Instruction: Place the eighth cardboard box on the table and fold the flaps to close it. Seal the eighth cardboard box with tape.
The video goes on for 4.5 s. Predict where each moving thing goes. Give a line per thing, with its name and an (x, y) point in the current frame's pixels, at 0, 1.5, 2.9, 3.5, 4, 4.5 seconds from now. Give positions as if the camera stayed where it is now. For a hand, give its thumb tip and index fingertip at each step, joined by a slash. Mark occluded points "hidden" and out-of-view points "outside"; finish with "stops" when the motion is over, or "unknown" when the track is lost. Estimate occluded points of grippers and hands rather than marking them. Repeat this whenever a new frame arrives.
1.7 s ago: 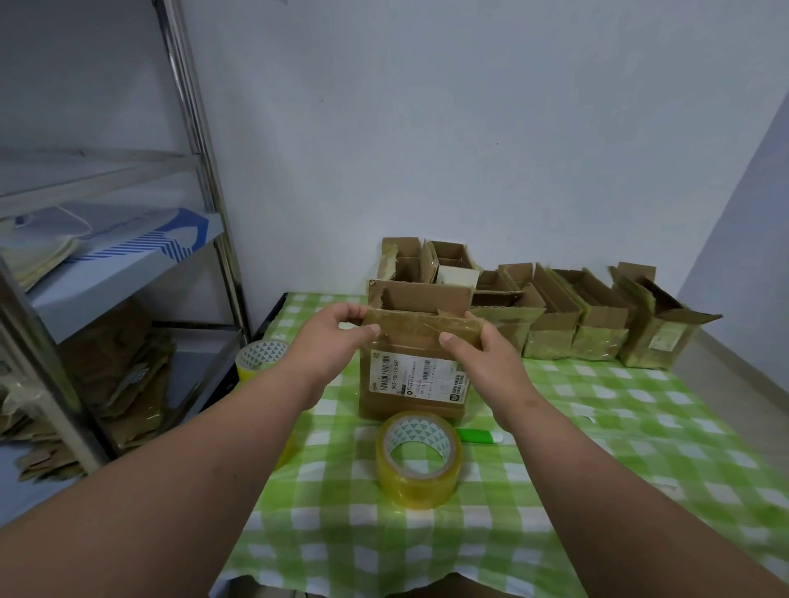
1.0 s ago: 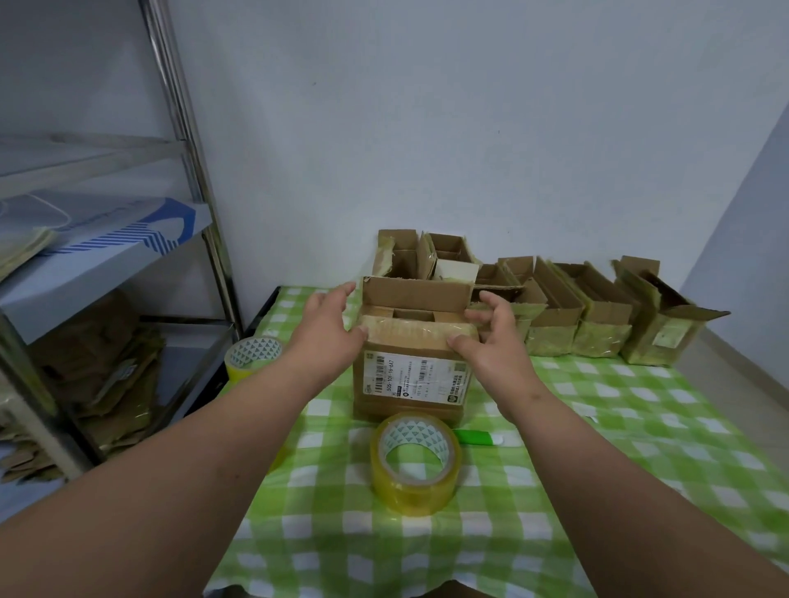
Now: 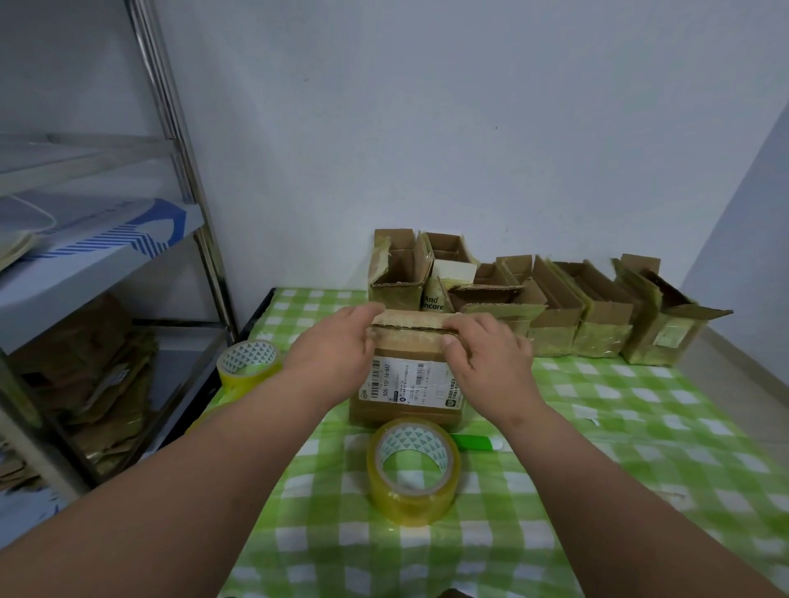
roll of yellowish clear packing tape: (414, 471) (406, 472) (406, 397) (488, 305) (519, 304) (522, 326)
left hand: (367, 324)/(379, 303) (387, 358)/(383, 307) (364, 334)/(360, 354) (320, 247)/(321, 253) (327, 266)/(334, 264) (334, 298)/(340, 300)
right hand: (445, 335)/(441, 327) (387, 495)/(415, 479) (418, 390)/(432, 408) (488, 308)/(489, 271) (497, 284)/(497, 252) (498, 305)/(495, 279)

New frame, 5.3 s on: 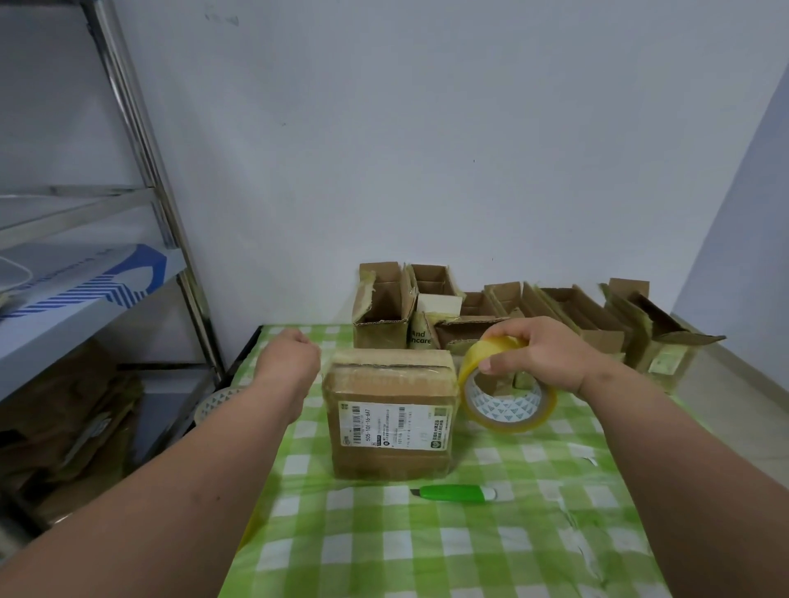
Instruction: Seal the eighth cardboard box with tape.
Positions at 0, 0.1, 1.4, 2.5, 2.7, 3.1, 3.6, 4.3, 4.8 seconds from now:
small cardboard box with shipping label: (391, 414) (391, 414) (392, 418) (384, 416) (388, 415) (372, 431) (370, 438) (391, 442) (395, 450)
roll of yellowish clear packing tape: (507, 385) (506, 386) (495, 416) (449, 447) (450, 448) (443, 468) (403, 523) (405, 539) (421, 579)
left hand: (302, 356)/(313, 352) (304, 365)/(315, 360) (352, 352)/(326, 358) (411, 448)/(389, 354) (412, 437)/(392, 350) (382, 443)/(401, 371) (364, 430)/(385, 396) (404, 439)/(403, 403) (402, 432)/(404, 399)
right hand: (476, 364)/(477, 339) (474, 365)/(476, 339) (484, 387)/(481, 364) (442, 410)/(444, 392) (453, 404)/(446, 395) (454, 418)/(441, 404) (416, 503)/(412, 454) (395, 528)/(394, 532) (414, 553)/(408, 561)

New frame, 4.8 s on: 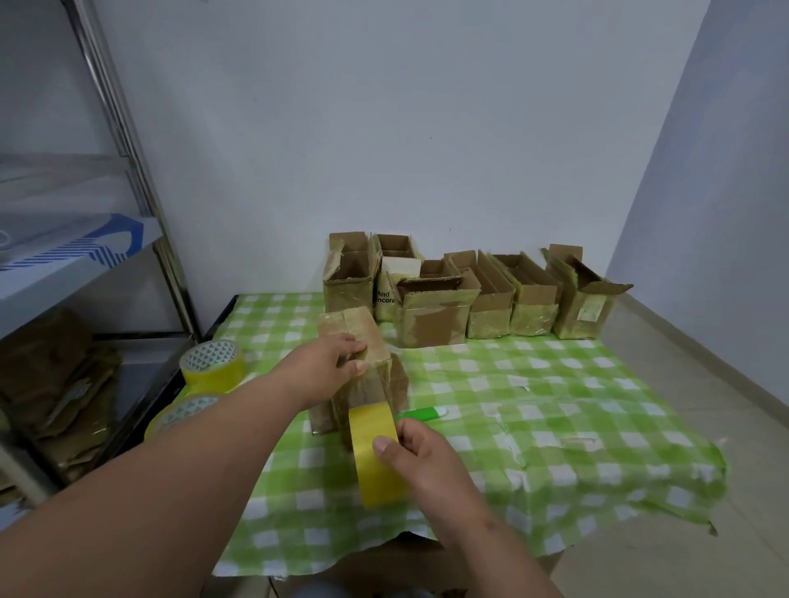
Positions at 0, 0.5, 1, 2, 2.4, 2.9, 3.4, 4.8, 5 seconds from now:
small cardboard box with shipping label: (359, 374) (357, 360) (352, 355) (342, 345) stops
roll of yellowish clear packing tape: (377, 454) (349, 426) (346, 423) (365, 430) (367, 431) (366, 430) (367, 432) (368, 437) (369, 439)
green utility knife: (422, 414) (422, 414) (422, 414) (422, 414) (406, 422) (377, 365) (350, 370) hidden hidden
left hand: (365, 359)/(367, 337) (356, 354)/(355, 333) (351, 361)/(354, 332) (357, 372)/(342, 379) (356, 374)/(352, 393) (357, 380)/(354, 387) (356, 382)/(349, 390) (358, 394)/(356, 397) (358, 397)/(351, 397)
right hand: (372, 437)/(367, 441) (348, 444)/(343, 431) (350, 439)/(347, 442) (382, 421)/(376, 436) (420, 421)/(405, 402) (376, 365)/(369, 357) (357, 364)/(358, 372) (364, 383)/(364, 383) (370, 383)/(370, 383)

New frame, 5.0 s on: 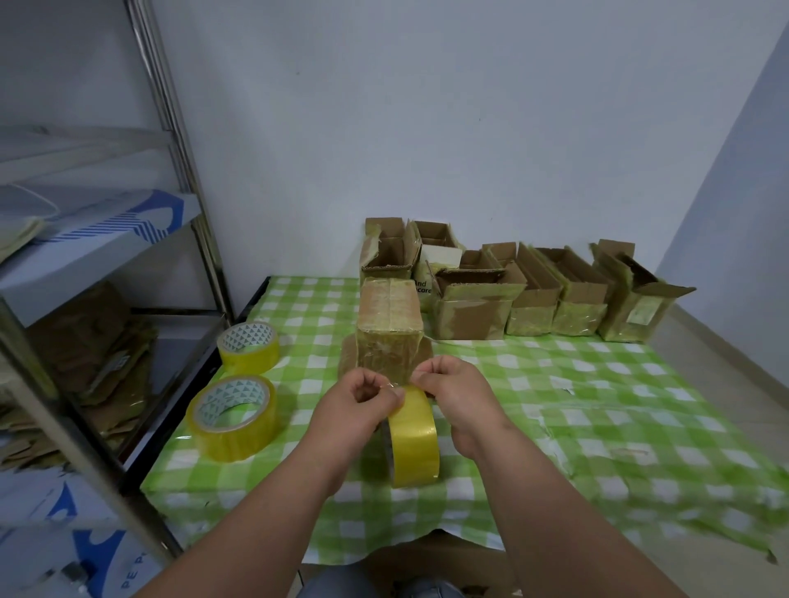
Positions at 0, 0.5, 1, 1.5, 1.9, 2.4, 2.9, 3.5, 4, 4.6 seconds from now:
roll of yellowish clear packing tape: (412, 435) (410, 436) (407, 386) (477, 360) (478, 340) (464, 361) (451, 366) (445, 369) (441, 371) (427, 369)
left hand: (402, 391)/(394, 391) (399, 376)/(389, 384) (357, 349)/(354, 351) (316, 308)/(309, 303) (330, 314)/(323, 314) (345, 345)/(338, 349) (349, 333)/(336, 327) (357, 350)/(368, 325) (354, 345)/(362, 326) (373, 349)/(363, 331)
right hand: (413, 376)/(413, 376) (407, 368)/(403, 366) (433, 389)/(439, 395) (474, 316)/(476, 324) (473, 304)/(473, 310) (453, 326)/(456, 328) (436, 327)/(431, 350) (408, 349)/(424, 345) (406, 345)/(426, 350) (393, 342)/(423, 350)

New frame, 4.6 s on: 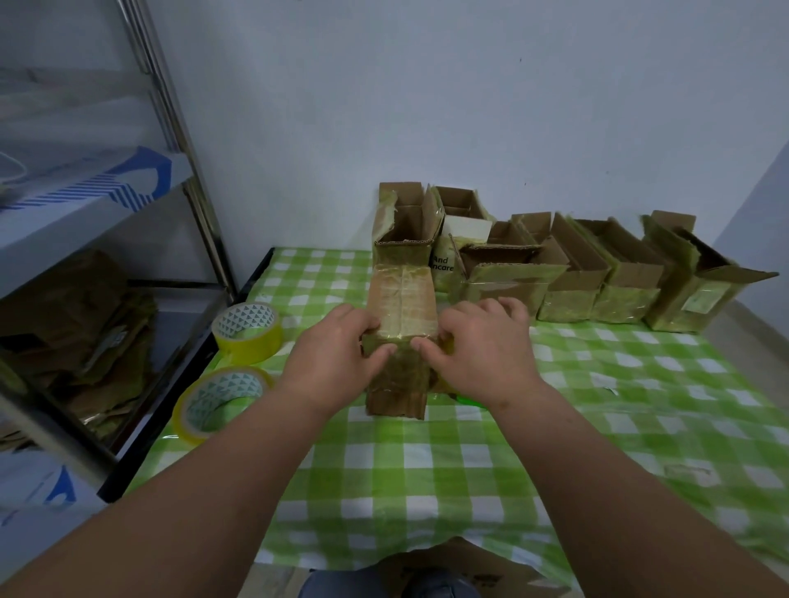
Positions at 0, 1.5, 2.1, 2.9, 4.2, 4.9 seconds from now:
small cardboard box with shipping label: (399, 340) (420, 342) (432, 344) (431, 340) (412, 324) (414, 322)
roll of yellowish clear packing tape: (451, 367) (427, 410) (410, 418) stops
green utility knife: (470, 401) (470, 401) (470, 401) hidden (414, 351) (404, 351)
left hand: (388, 342)/(376, 319) (401, 349)/(368, 299) (379, 325)/(394, 311) (390, 355)/(390, 304) (391, 359)/(356, 304) (388, 365)/(359, 305)
right hand: (412, 335)/(446, 345) (416, 387)/(425, 358) (413, 398)/(409, 418) (438, 417)/(427, 413) (418, 341)/(405, 338) (402, 338)/(397, 348)

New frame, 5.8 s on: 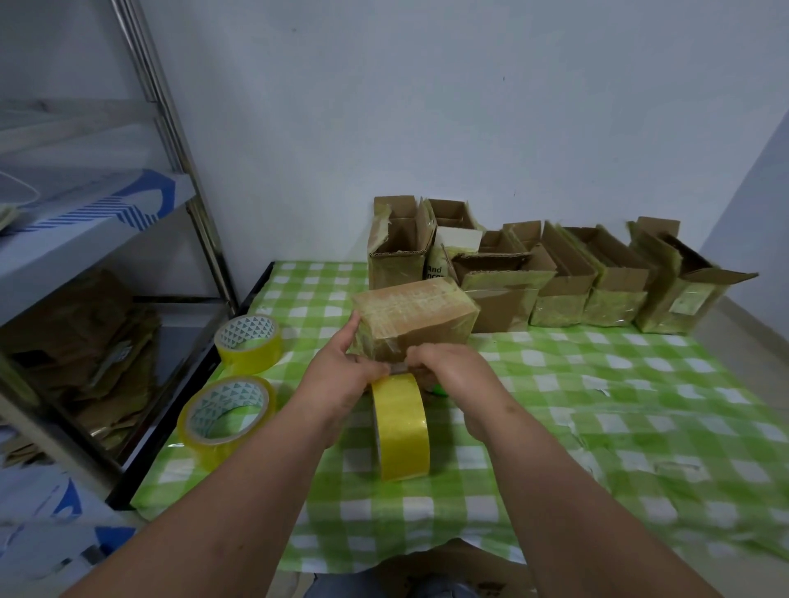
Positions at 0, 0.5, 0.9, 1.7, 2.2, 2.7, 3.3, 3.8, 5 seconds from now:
small cardboard box with shipping label: (414, 332) (411, 329) (413, 333) (385, 329) (392, 345) stops
roll of yellowish clear packing tape: (401, 425) (400, 426) (438, 397) (450, 389) (452, 411) (446, 428) (445, 426) (431, 419) (496, 374)
left hand: (392, 370)/(360, 310) (388, 340)/(355, 308) (388, 335)/(380, 304) (326, 300)/(329, 280) (380, 302)/(367, 290) (409, 370)/(394, 315) (383, 329)/(397, 299) (407, 345)/(395, 356) (320, 330)/(314, 327)
right hand: (403, 354)/(401, 362) (392, 367)/(394, 370) (445, 345)/(444, 351) (451, 329)/(454, 335) (442, 342)/(446, 352) (442, 357)/(444, 363) (435, 355)/(439, 362) (431, 343)/(424, 339) (463, 321)/(471, 336)

